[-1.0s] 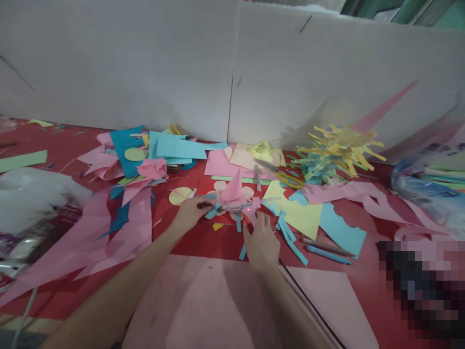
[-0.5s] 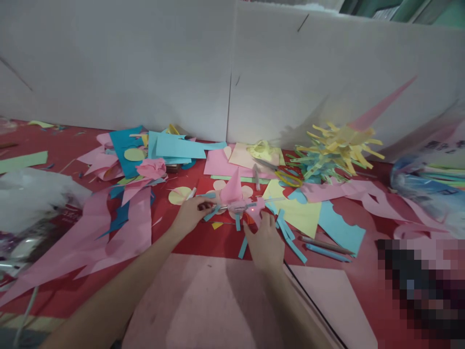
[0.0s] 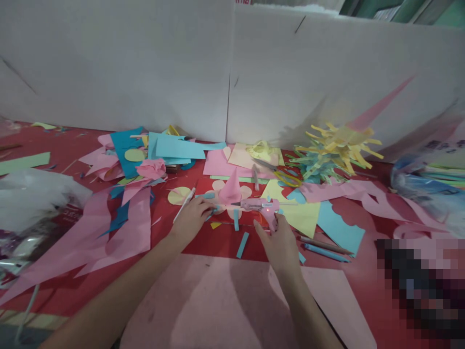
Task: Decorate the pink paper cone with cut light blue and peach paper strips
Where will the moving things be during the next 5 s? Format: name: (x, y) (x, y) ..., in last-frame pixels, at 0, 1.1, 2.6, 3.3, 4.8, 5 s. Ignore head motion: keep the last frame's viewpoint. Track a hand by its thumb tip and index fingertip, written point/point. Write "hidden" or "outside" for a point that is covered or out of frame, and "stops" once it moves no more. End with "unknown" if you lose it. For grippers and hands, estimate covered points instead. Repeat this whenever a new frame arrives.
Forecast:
pink hot glue gun: (266, 207) (318, 204) (295, 206) (299, 207) (277, 206) (265, 208)
light blue paper strip: hidden hidden hidden hidden (241, 228) (230, 223)
left hand: (213, 209)/(219, 212) (240, 177)/(241, 170) unknown
right hand: (259, 221)/(270, 214) (307, 216)/(315, 217) (288, 219)/(296, 221) (291, 218)/(300, 223) (277, 219)/(286, 211) (267, 221)/(273, 211)

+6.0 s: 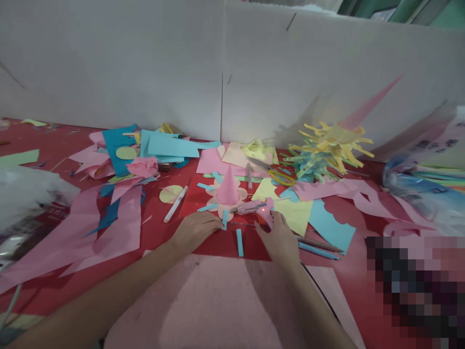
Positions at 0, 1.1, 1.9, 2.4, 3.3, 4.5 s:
pink hot glue gun: (262, 209) (262, 209) (258, 208) (268, 206) (300, 202) (264, 207)
light blue paper strip: (225, 219) (225, 219) (225, 222) (225, 224) (233, 224) (226, 223)
left hand: (218, 227)/(222, 229) (224, 226)/(223, 206) (223, 222)/(225, 216) (226, 218)/(226, 215) (228, 174)/(223, 167) (226, 216)/(227, 214)
right hand: (259, 222)/(267, 213) (260, 222)/(268, 214) (260, 223)/(266, 213) (265, 220)/(276, 211) (291, 214)/(304, 210) (263, 221)/(271, 211)

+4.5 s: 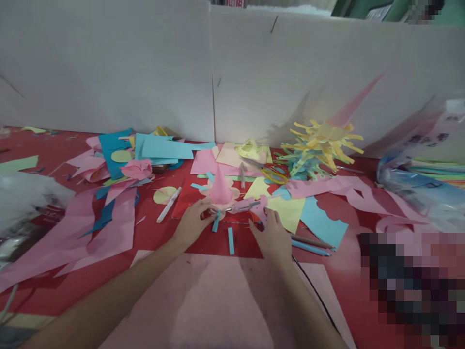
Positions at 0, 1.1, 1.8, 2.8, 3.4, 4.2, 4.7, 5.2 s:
pink hot glue gun: (255, 206) (277, 201) (295, 199) (292, 197) (295, 198) (291, 199) (272, 198) (245, 203)
light blue paper strip: (217, 222) (217, 222) (217, 222) (202, 208) hidden hidden hidden hidden
light blue paper strip: hidden hidden hidden hidden hidden (262, 213) (238, 224) (216, 240)
light blue paper strip: hidden hidden hidden hidden hidden hidden (247, 232) (230, 243)
left hand: (217, 215)/(218, 213) (213, 195)/(213, 191) (224, 169)/(225, 167) (229, 174)/(229, 169) (223, 207)/(228, 202) (253, 224)/(262, 221) (234, 235)/(243, 232) (210, 237)/(220, 240)
right hand: (253, 219)/(262, 210) (268, 212)/(280, 207) (284, 208)/(292, 211) (283, 207)/(290, 213) (284, 208)/(292, 212) (280, 208)/(289, 214) (264, 212)/(275, 207) (245, 216)/(251, 206)

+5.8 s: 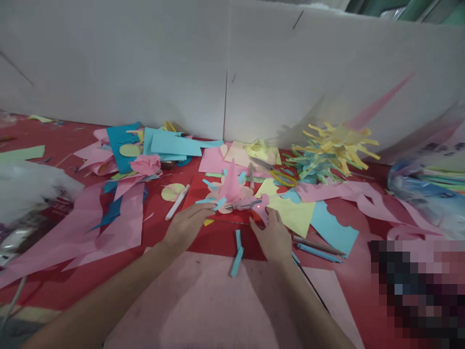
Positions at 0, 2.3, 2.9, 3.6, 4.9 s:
pink hot glue gun: (256, 205) (261, 206) (261, 206) (262, 206) (269, 207)
light blue paper strip: (220, 204) hidden (222, 221) stops
right hand: (255, 218)/(264, 209) (258, 220)/(268, 211) (259, 220)/(267, 211) (258, 219)/(267, 211) (266, 220)/(275, 211)

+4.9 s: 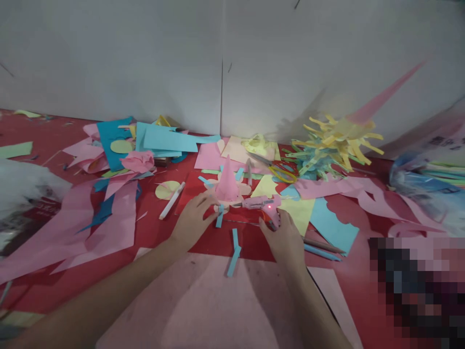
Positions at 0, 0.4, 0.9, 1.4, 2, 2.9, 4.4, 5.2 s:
pink hot glue gun: (267, 205) (271, 203) (273, 202) (307, 198) (327, 200) (319, 201) (259, 204) (265, 205)
pink paper cone with peach petal base: (227, 182) (227, 182) (227, 182) (226, 172) (224, 156) (231, 186) stops
light blue paper strip: (219, 218) (220, 220) (220, 220) (220, 211) (220, 195) hidden hidden hidden
light blue paper strip: hidden hidden hidden hidden hidden (281, 234) (220, 220) (230, 211)
right hand: (264, 218)/(274, 209) (266, 216)/(278, 209) (269, 215)/(279, 209) (298, 211)/(309, 207) (311, 209)/(321, 209) (307, 210)/(313, 215) (262, 220)/(267, 209) (262, 220)/(271, 210)

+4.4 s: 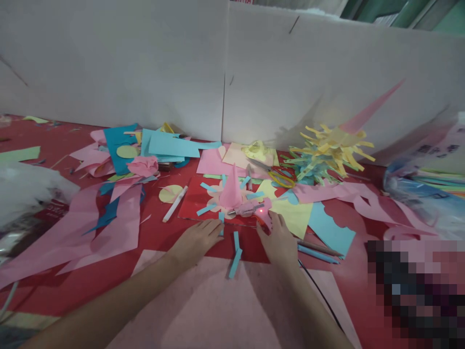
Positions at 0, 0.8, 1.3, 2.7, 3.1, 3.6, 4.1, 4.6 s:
pink hot glue gun: (259, 207) (265, 209) (268, 209) (270, 209) (269, 209) (269, 209) (259, 210) (262, 211)
light blue paper strip: (222, 223) (232, 214) (228, 216) (227, 226) stops
left hand: (218, 236)/(223, 232) (214, 227)/(231, 217) (217, 238)/(230, 229) (229, 230)/(234, 219) (226, 222)/(225, 211) (225, 221)/(227, 218) (221, 223)/(225, 225) (221, 222)/(224, 222)

